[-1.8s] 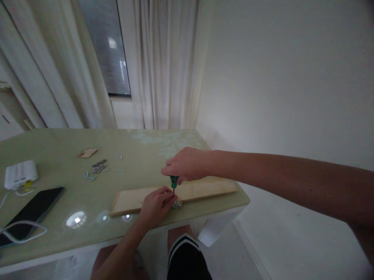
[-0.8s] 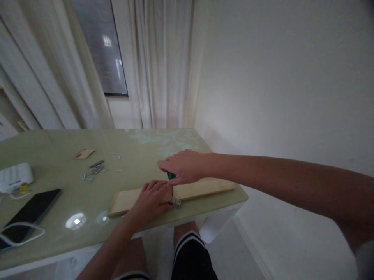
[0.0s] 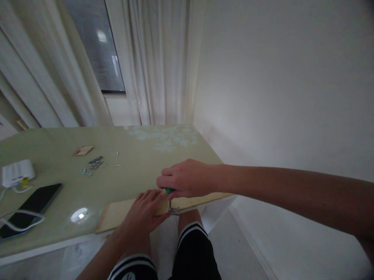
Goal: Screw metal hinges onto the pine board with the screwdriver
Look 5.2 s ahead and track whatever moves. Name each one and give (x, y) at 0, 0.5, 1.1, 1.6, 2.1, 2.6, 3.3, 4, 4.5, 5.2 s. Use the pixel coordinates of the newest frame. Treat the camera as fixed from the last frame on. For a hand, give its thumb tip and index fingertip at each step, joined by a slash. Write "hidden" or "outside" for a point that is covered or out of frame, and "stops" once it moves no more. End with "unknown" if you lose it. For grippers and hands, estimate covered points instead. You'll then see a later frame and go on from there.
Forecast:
green-handled screwdriver: (169, 192) (171, 191) (169, 188) (166, 197) (168, 199) (168, 196) (170, 187) (170, 186) (166, 185) (169, 184)
left hand: (166, 213)/(169, 197) (174, 211)/(175, 199) (172, 213)/(174, 203) (172, 211)/(167, 211) (171, 212)/(168, 211) (171, 211)/(169, 209) stops
right hand: (169, 198)/(166, 189) (164, 199)/(168, 185) (164, 199)/(168, 179) (169, 197)/(163, 194) (170, 191)/(161, 193) (171, 190)/(162, 190) (160, 193)/(178, 179) (169, 192)/(168, 177) (160, 197)/(158, 181) (163, 194)/(153, 181)

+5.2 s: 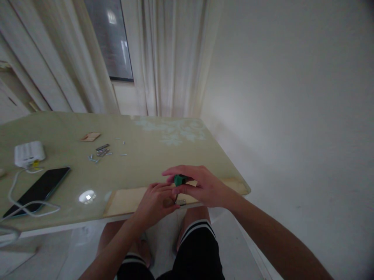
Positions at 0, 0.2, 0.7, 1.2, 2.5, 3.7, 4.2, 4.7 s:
green-handled screwdriver: (179, 182) (179, 180) (180, 179) (179, 181) (183, 183) (186, 189) (180, 188) (181, 194)
right hand: (173, 192)/(162, 177) (167, 182)/(163, 166) (174, 186)/(171, 162) (175, 188)/(171, 167) (184, 190)/(177, 180) (188, 192)/(190, 178) (181, 190)/(183, 184) (181, 189)/(181, 186)

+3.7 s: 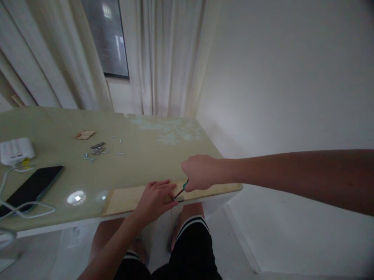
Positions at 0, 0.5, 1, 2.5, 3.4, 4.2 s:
green-handled screwdriver: (185, 186) (179, 185) (180, 190) (177, 194) (174, 178) (182, 179)
right hand: (187, 189)/(188, 176) (180, 187)/(182, 181) (181, 186)/(180, 184) (175, 187)/(176, 186) (173, 188)/(171, 179) (176, 187)/(165, 169)

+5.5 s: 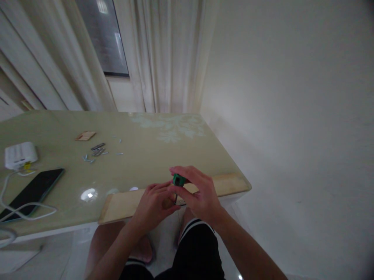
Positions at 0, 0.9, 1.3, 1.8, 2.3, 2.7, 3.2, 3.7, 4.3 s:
green-handled screwdriver: (178, 182) (175, 186) (178, 183) (177, 189) (178, 194) (181, 189) (180, 192) (182, 193) (194, 197)
left hand: (177, 205)/(174, 202) (178, 206)/(173, 203) (178, 205)/(172, 204) (178, 206)/(175, 202) (178, 205)/(174, 201) (177, 205)/(177, 198) (177, 206)/(178, 197) (177, 206)/(178, 193) (174, 209)/(176, 199)
right hand: (172, 189)/(169, 172) (178, 191)/(167, 175) (175, 189)/(169, 176) (171, 199)/(163, 183) (177, 195)/(174, 184) (181, 193)/(185, 181) (180, 199)/(180, 186) (183, 197)/(182, 188) (203, 190)/(202, 192)

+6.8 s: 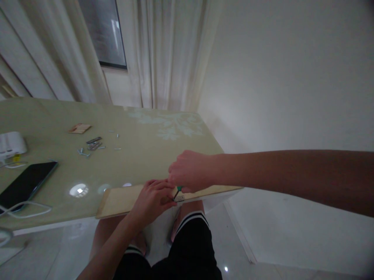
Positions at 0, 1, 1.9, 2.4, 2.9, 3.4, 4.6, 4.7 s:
green-handled screwdriver: (179, 188) hidden (186, 187) (183, 190) (181, 190) (174, 198) hidden hidden
left hand: (175, 203)/(172, 200) (174, 200)/(173, 197) (174, 202)/(173, 199) (174, 202)/(174, 199) (174, 201)/(173, 200) (174, 200)/(172, 200) (172, 198)/(173, 199) (171, 197)/(172, 199)
right hand: (177, 187)/(178, 185) (181, 198)/(187, 198) (186, 194)/(189, 180) (183, 193)/(184, 178) (183, 187)/(182, 186) (180, 198)/(183, 197) (182, 198)/(181, 201) (178, 202)/(184, 202)

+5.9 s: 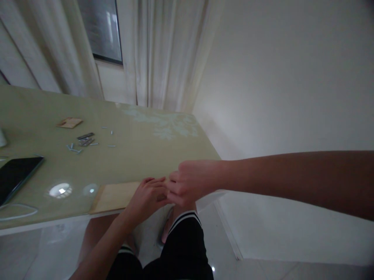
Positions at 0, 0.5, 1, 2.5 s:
right hand: (173, 192)/(178, 194) (179, 190)/(178, 181) (176, 186)/(180, 176) (182, 191)/(185, 176)

